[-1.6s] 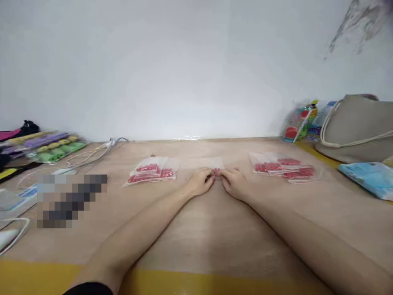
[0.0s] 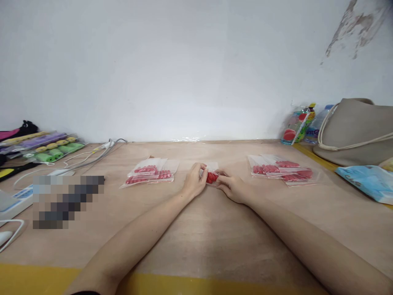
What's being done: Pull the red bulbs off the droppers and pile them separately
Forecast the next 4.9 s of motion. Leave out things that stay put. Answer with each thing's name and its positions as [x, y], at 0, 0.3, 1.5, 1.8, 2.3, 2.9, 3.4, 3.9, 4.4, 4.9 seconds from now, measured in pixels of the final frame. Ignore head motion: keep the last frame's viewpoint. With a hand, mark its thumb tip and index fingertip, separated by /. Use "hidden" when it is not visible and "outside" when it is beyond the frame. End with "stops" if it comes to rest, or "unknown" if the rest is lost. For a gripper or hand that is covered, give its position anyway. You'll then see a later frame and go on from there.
clear zip bag: [211, 174] [219, 186] [214, 181] [215, 181] [215, 182] [204, 174] [206, 171] [207, 171] [207, 171] [212, 190]
left hand: [207, 170]/[208, 170] [213, 181]/[214, 171] [213, 184]/[216, 178] [213, 184]/[216, 178] [212, 184]/[216, 179] [201, 178]/[200, 171] [198, 173]/[198, 171] [199, 175]/[199, 171] [201, 177]/[201, 170] [202, 197]/[208, 184]
right hand: [221, 185]/[218, 188] [228, 181]/[229, 185] [219, 185]/[220, 180] [220, 185]/[224, 182] [222, 186]/[224, 184] [239, 168]/[242, 167] [238, 173]/[235, 172] [233, 176]/[235, 174] [235, 174]/[234, 174] [218, 184]/[216, 185]

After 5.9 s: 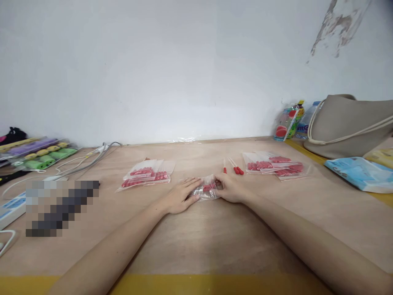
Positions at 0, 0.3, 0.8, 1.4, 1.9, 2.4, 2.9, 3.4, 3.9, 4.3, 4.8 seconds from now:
clear zip bag: [206, 188] [198, 179] [195, 178] [189, 172] [186, 168] [185, 169] [185, 169] [185, 169] [175, 166] [171, 170] [171, 170]
clear zip bag: [163, 172] [163, 172] [163, 172] [163, 172] [163, 171] [164, 169] [178, 152] [210, 176] stops
bunch of red-bulb droppers: hidden [220, 168] [233, 165] hidden hidden hidden hidden hidden hidden hidden hidden
left hand: [199, 196]/[204, 181] [196, 189]/[194, 177] [192, 190]/[198, 178] [191, 178]/[193, 176] [180, 164]/[180, 160] [165, 174]/[164, 175] [172, 155]/[174, 155] [209, 183]/[209, 174] [186, 171]/[183, 166] [207, 187]/[209, 188] [208, 187]/[207, 189]
right hand: [212, 190]/[211, 186] [225, 165]/[225, 163] [234, 167]/[229, 166] [228, 173]/[228, 171] [227, 173]/[227, 173] [219, 181]/[218, 183] [220, 180]/[218, 181] [217, 184]/[216, 180] [217, 183]/[214, 185] [217, 183]/[215, 185] [217, 185]/[213, 188]

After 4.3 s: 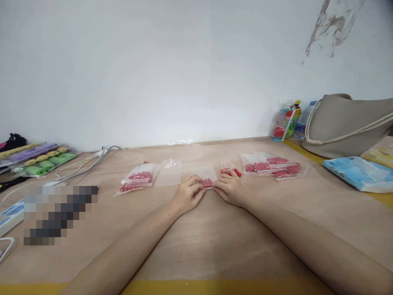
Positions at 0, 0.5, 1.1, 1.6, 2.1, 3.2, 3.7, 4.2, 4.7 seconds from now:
clear zip bag: [205, 178] [206, 179] [204, 176] [204, 183] [203, 187] [205, 187] [206, 183] [203, 179] [203, 179]
bunch of red-bulb droppers: hidden hidden hidden hidden hidden hidden [217, 174] [227, 159] hidden
left hand: [205, 190]/[207, 191] [205, 190]/[205, 192] [207, 188]/[207, 192] [198, 177]/[200, 179] [198, 195]/[205, 180] [201, 193]/[206, 180] [202, 191]/[203, 176] [202, 188]/[198, 182] [201, 188]/[198, 181]
right hand: [215, 186]/[213, 188] [214, 188]/[211, 191] [212, 188]/[211, 192] [216, 195]/[214, 199] [213, 183]/[214, 187] [210, 192]/[209, 185] [216, 179]/[215, 175] [226, 162]/[223, 157] [216, 176]/[213, 176]

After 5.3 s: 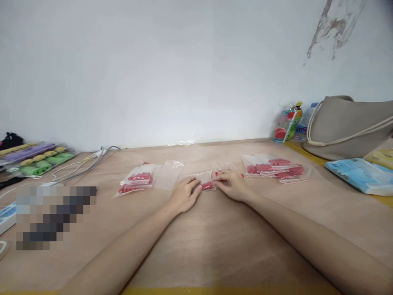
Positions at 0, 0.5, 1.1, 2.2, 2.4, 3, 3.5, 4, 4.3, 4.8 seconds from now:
clear zip bag: [206, 181] [207, 186] [206, 187] [198, 181] [197, 181] [183, 171] [176, 174] stops
bunch of red-bulb droppers: [229, 170] [229, 170] [229, 170] [226, 175] [223, 175] [221, 172] [226, 170] [223, 171] [221, 170] [217, 171]
left hand: [201, 187]/[202, 182] [202, 193]/[204, 182] [202, 195]/[204, 182] [188, 180]/[187, 176] [187, 181]/[185, 176] [177, 170]/[176, 167] [170, 175]/[168, 174] [221, 183]/[215, 166] [217, 178]/[219, 169] [210, 175]/[210, 167]
right hand: [216, 182]/[212, 183] [217, 186]/[216, 189] [214, 195]/[213, 191] [232, 167]/[224, 166] [231, 173]/[221, 174] [219, 181]/[212, 176] [210, 171]/[211, 170] [228, 178]/[224, 169] [228, 173]/[222, 171] [223, 176]/[219, 169]

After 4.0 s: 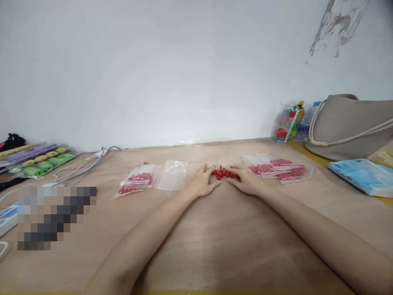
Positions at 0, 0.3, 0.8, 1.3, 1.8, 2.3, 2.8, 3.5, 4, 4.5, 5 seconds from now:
clear zip bag: [142, 175] [142, 175] [142, 175] [143, 174] [142, 172] [164, 161] [207, 191] stops
bunch of red-bulb droppers: [223, 172] [221, 171] [217, 171] [215, 169] [217, 170] [218, 170] [223, 170] stops
single red-bulb dropper: hidden hidden hidden hidden [203, 171] [190, 169] stops
left hand: [221, 183]/[215, 166] [217, 178]/[219, 169] [210, 176]/[210, 167] [150, 182]/[150, 172] [146, 180]/[144, 178] [166, 164]/[165, 166] [212, 207]/[210, 193] [214, 208]/[210, 199] [211, 200]/[211, 203] stops
right hand: [228, 179]/[225, 170] [228, 174]/[222, 172] [223, 176]/[219, 170] [214, 168]/[213, 170] [207, 177]/[211, 174] [214, 175]/[214, 174] [222, 194]/[221, 185] [221, 195]/[219, 193] [220, 200]/[219, 201] [217, 198]/[215, 200] [217, 198]/[215, 202]

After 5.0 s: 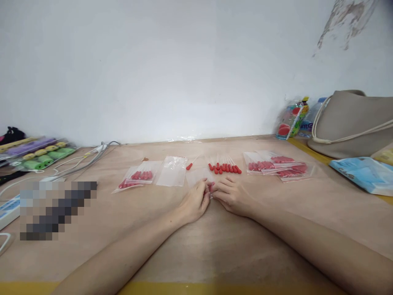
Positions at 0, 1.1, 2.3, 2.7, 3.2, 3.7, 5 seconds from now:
clear zip bag: [208, 184] [214, 195] [209, 189] [208, 191] [187, 174] [173, 164] [207, 193]
bunch of red-bulb droppers: [225, 167] [225, 167] [225, 167] [225, 167] [225, 167] [214, 164] [224, 167]
bunch of red-bulb droppers: hidden hidden hidden [229, 167] [223, 157] hidden hidden
left hand: [210, 194]/[212, 196] [208, 203]/[211, 186] [202, 194]/[204, 181] [203, 198]/[198, 194] [186, 172]/[182, 168] [174, 169]/[168, 164] [201, 195]/[205, 183]
right hand: [217, 194]/[214, 198] [220, 191]/[218, 190] [215, 187]/[213, 181] [235, 165]/[238, 162] [223, 156]/[217, 155] [213, 167]/[209, 164] [216, 195]/[212, 196]

